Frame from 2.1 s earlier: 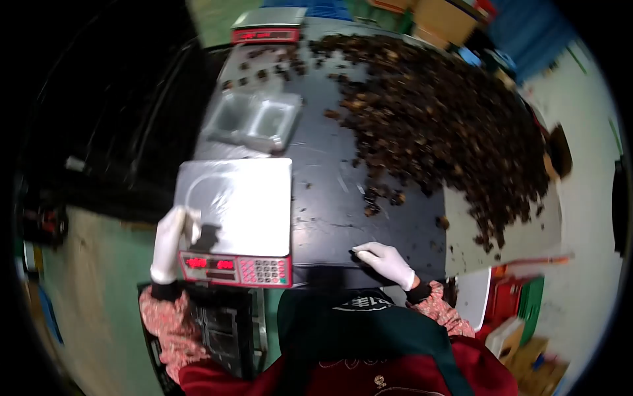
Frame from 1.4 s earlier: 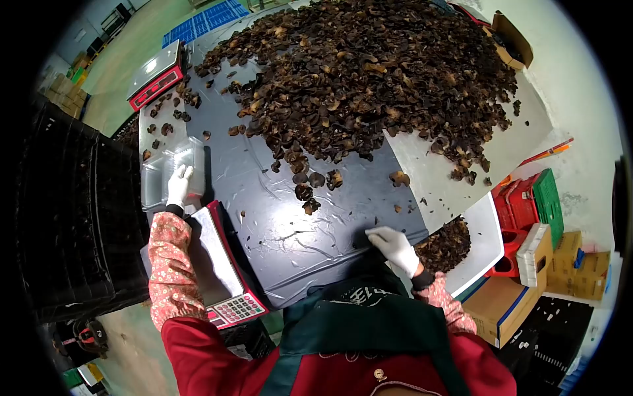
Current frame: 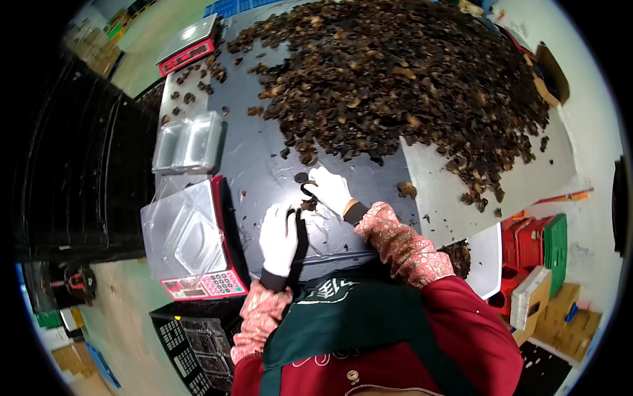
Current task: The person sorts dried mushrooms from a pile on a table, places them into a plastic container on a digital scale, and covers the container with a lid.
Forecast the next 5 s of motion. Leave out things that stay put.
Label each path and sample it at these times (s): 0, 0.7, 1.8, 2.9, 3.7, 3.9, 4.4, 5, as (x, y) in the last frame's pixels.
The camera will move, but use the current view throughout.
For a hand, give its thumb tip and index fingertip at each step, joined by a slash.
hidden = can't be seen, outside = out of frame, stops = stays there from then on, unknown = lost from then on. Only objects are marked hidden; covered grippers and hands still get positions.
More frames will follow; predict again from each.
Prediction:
handful of dried mushrooms: (309, 198) hidden (184, 250) stops
handful of dried mushrooms: hidden hidden hidden (320, 170) (307, 192) (306, 195) stops
left hand: (289, 216)/(287, 204) (327, 202)/(324, 186) (177, 259)/(166, 248) (309, 189)/(302, 166) (292, 222)/(283, 217) (287, 222)/(280, 215) (319, 229)/(321, 218) (329, 240)/(331, 239)
right hand: (306, 187)/(313, 181) (391, 193)/(394, 182) (189, 255)/(178, 240) (365, 188)/(350, 172) (371, 195)/(368, 183) (373, 218)/(370, 207) (354, 233)/(354, 231) (346, 240)/(348, 241)

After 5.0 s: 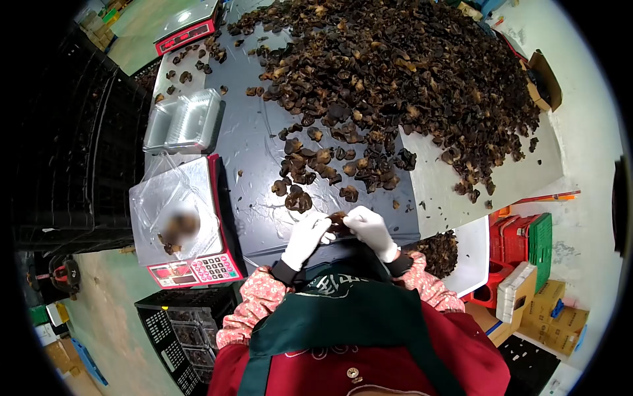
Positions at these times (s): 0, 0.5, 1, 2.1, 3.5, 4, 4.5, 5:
handful of dried mushrooms: (300, 178) (291, 184) (295, 183) (302, 178) (294, 207) (167, 235) (186, 225) hidden
left hand: (329, 221)/(330, 221) (265, 200)/(264, 199) (267, 189)/(264, 186) (293, 169)/(288, 162) (277, 217)/(274, 215) (168, 240)/(150, 224) (173, 235)/(152, 215) (286, 219)/(280, 203)
right hand: (346, 221)/(347, 223) (304, 175)/(303, 156) (312, 166)/(310, 162) (311, 168)/(309, 158) (296, 185)/(296, 179) (170, 236)/(159, 225) (306, 201)/(308, 192) (335, 206)/(331, 203)

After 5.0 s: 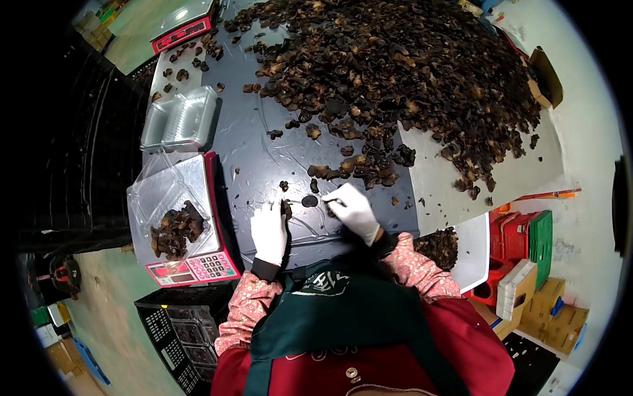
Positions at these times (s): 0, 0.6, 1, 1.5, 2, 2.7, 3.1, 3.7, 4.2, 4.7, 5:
small bunch of dried mushroom pieces: (330, 208) (353, 165) (392, 204) (443, 242) hidden hidden hidden hidden hidden hidden hidden
handful of dried mushrooms: hidden hidden hidden hidden hidden (352, 173) (344, 177) (333, 188) (323, 189) (315, 197) (320, 191)
left hand: (283, 217)/(277, 201) (278, 209)/(279, 195) (273, 200)/(291, 194) (382, 192)/(386, 172) (338, 166)/(336, 159) (340, 161)/(348, 149) (329, 168)/(324, 170) (279, 190)/(286, 182) (311, 194)/(310, 174) (310, 204)/(305, 188) (306, 206)/(302, 198)
right hand: (333, 203)/(328, 200) (350, 152)/(341, 147) (385, 182)/(378, 178) (447, 237)/(445, 238) (386, 183)/(391, 160) (402, 177)/(394, 173) (401, 189)/(395, 183) (366, 193)/(365, 177) (349, 197)/(348, 190) (323, 196)/(322, 188) (323, 193)/(321, 182)

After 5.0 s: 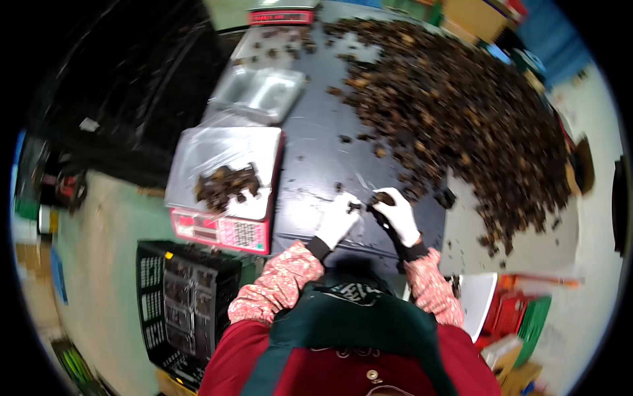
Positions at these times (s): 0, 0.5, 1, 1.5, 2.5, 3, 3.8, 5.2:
handful of dried mushrooms: (372, 202) (223, 174) (221, 182) (219, 177) stops
left hand: (355, 210)/(354, 202) (201, 184)/(191, 174) (218, 201)/(189, 177) (216, 200)/(192, 175) (216, 184)/(198, 164) (341, 209)/(341, 193) (327, 198)/(330, 194) (195, 235)/(196, 226)
right hand: (375, 205)/(375, 194) (228, 171)/(226, 151) (227, 184)/(213, 159) (255, 175)/(251, 156) (340, 180)/(337, 175) (377, 142)/(376, 138) (336, 144)/(337, 138) (345, 173)/(346, 161)

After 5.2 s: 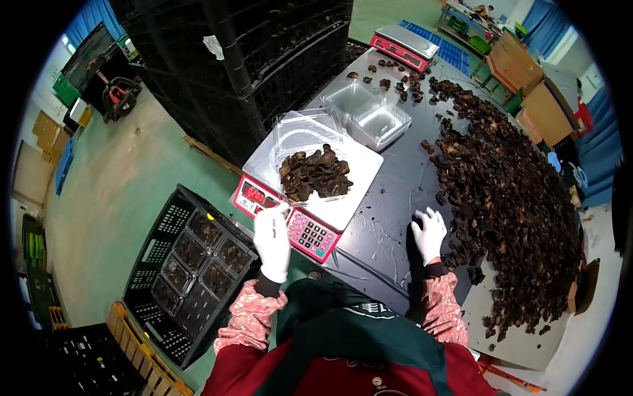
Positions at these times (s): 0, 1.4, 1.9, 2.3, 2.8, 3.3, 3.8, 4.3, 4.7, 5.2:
clear plastic clamshell container: (312, 158) (312, 158) (312, 158) (312, 158) (316, 170) (319, 178) (309, 187) (295, 190) (188, 295) (209, 293)
few dried mushroom pieces: hidden (371, 168) (417, 219) stops
left hand: (279, 216)/(284, 208) (297, 198)/(294, 180) (344, 254)/(350, 246) (263, 209)/(269, 199) (273, 193)/(282, 183) (286, 196)/(287, 183) (230, 267)/(238, 260) (303, 230)/(302, 218) (172, 309)/(170, 304) (211, 307)/(204, 313)
right hand: (417, 222)/(421, 213) (377, 168)/(371, 155) (413, 237)/(414, 223) (382, 169)/(384, 159) (359, 144)/(349, 135) (359, 190)/(355, 199) (423, 223)/(413, 224) (310, 182)/(315, 168) (290, 264)/(280, 255) (312, 244)/(305, 239)

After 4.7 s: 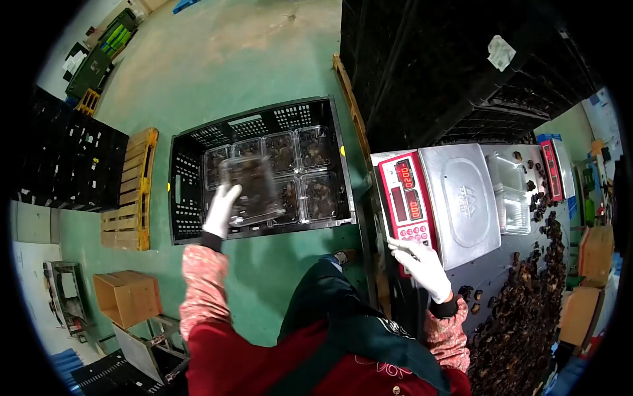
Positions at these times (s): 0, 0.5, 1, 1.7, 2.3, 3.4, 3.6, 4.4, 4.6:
clear plastic clamshell container: (509, 193) (509, 193) (509, 193) (518, 203) (477, 202) (445, 183) stops
few dried mushroom pieces: (471, 298) (471, 298) (471, 298) (471, 298) hidden (449, 312) (458, 308) (471, 215) (461, 221)
left hand: (229, 191)/(228, 182) (253, 210)/(239, 208) (515, 207)/(507, 212) (516, 207)/(519, 204) (467, 222)/(476, 224) (447, 308)/(450, 307) (453, 307)/(460, 306) (471, 214)/(474, 208) (465, 215)/(467, 208)
right hand: (399, 259)/(395, 244) (428, 260)/(422, 249) (431, 317)/(430, 311) (472, 309)/(482, 305) (459, 279)/(468, 274) (483, 321)/(488, 321) (486, 313)/(490, 309) (477, 226)/(478, 213) (503, 256)/(503, 246)

